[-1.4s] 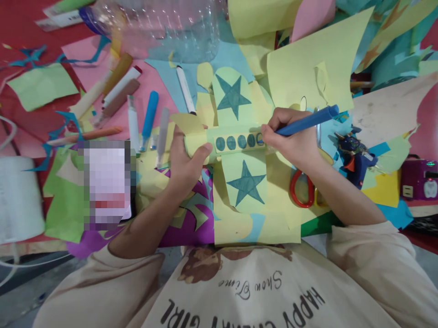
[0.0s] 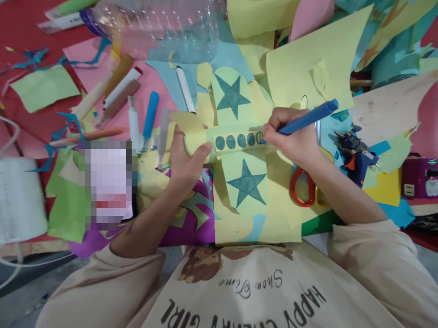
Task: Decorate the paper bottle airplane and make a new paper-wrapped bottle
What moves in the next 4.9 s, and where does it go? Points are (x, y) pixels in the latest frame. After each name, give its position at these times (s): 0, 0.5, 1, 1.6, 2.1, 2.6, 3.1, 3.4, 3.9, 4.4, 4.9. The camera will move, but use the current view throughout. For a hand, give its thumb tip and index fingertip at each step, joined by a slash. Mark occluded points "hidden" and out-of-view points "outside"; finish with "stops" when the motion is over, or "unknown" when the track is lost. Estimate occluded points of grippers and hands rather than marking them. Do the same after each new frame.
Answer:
blue marker pen: (303, 121) (305, 122) (303, 123) (304, 122) (305, 119) (305, 121) (310, 115) (308, 118) (305, 120) (304, 120) (308, 117)
right hand: (261, 126)/(281, 136) (260, 118)/(281, 134) (260, 125)/(282, 137) (262, 118)/(281, 133) (261, 123)/(285, 134) (261, 123)/(283, 134) (263, 112)/(286, 128) (262, 117)/(284, 131) (262, 126)/(282, 136) (260, 125)/(284, 136) (264, 121)/(284, 133)

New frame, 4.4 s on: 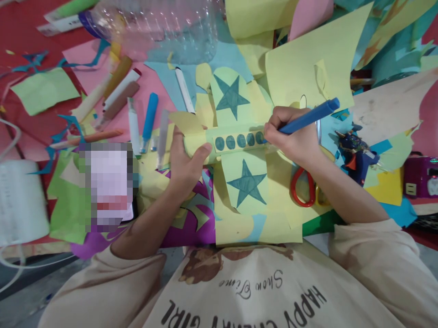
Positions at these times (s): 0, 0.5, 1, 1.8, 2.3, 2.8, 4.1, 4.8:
blue marker pen: (304, 120) (308, 117) (311, 115) (313, 112) (409, 67) (308, 121) (261, 132) (272, 124)
paper-wrapped bottle airplane with star wings: (240, 141) (240, 141) (241, 141) (240, 140) (252, 131) (266, 131) stops
left hand: (213, 138)/(200, 132) (214, 138)/(200, 130) (213, 139)/(201, 132) (211, 140)/(200, 131) (224, 141)/(210, 123) (243, 153)/(225, 127) (245, 160)/(231, 132) (247, 159)/(232, 131)
right hand: (259, 126)/(284, 136) (263, 121)/(284, 133) (267, 115)/(288, 131) (266, 116)/(289, 130) (362, 47)/(361, 66) (250, 133)/(271, 133) (231, 133)/(256, 141) (242, 127)/(263, 135)

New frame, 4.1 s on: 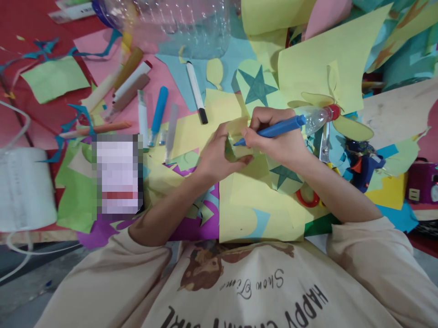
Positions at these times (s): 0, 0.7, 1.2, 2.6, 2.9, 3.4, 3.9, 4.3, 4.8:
blue marker pen: (272, 131) (283, 123) (287, 120) (290, 148) (294, 146) (289, 153) (284, 159) (282, 163) (279, 168)
right hand: (241, 130)/(266, 140) (252, 124)/(274, 134) (253, 121)/(273, 133) (261, 143)/(269, 150) (265, 142)/(271, 149) (265, 145)/(267, 152) (263, 151)/(263, 159) (261, 154)/(262, 162) (259, 159)/(259, 165)

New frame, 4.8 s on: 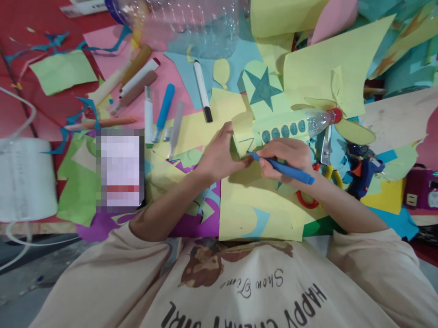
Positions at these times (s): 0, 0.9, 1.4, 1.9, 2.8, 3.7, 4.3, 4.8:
blue marker pen: (282, 168) (291, 162) (285, 152) (280, 152) (280, 160) (281, 151) (282, 153) (286, 156)
right hand: (262, 158)/(262, 164) (263, 156)/(263, 162) (256, 148)/(256, 149) (253, 149)/(252, 149) (252, 156)/(253, 160) (251, 147)/(250, 144) (254, 147)/(252, 149) (260, 149)/(263, 159)

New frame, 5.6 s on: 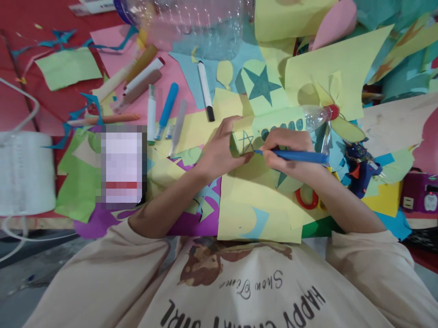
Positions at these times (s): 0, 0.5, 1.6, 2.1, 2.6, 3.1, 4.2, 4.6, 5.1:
blue marker pen: (292, 156) (272, 156) (288, 155) (272, 118) (271, 115) (275, 118) (268, 119) (308, 113) (291, 132)
paper-wrapped bottle airplane with star wings: (279, 126) (278, 126) (277, 126) (277, 127) (278, 127) (276, 125) (277, 125) (279, 133) (280, 137)
left hand: (252, 154)/(245, 121) (253, 156)/(244, 123) (255, 155)/(242, 125) (253, 155)/(239, 128) (252, 156)/(239, 125) (252, 155)/(236, 133) (250, 155)/(235, 130) (252, 159)/(240, 130) (251, 161)/(245, 130)
right hand: (262, 151)/(271, 162) (247, 155)/(247, 151) (260, 149)/(257, 151) (236, 122)/(257, 133) (241, 129)/(259, 131) (240, 127)/(264, 132) (250, 138)/(267, 136) (252, 119)/(264, 127) (254, 125)/(277, 141)

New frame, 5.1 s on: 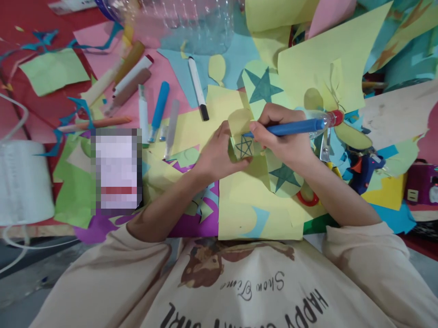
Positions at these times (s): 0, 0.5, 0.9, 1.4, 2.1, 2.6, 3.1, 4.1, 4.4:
blue marker pen: (287, 128) (287, 131) (288, 129) (288, 131) (289, 130) (307, 118) (291, 125) stops
right hand: (248, 122)/(274, 138) (248, 130)/(275, 141) (251, 124)/(275, 140) (250, 130)/(274, 141) (253, 130)/(276, 140) (253, 117)/(268, 131) (245, 125)/(273, 137) (252, 124)/(276, 137) (247, 123)/(271, 138)

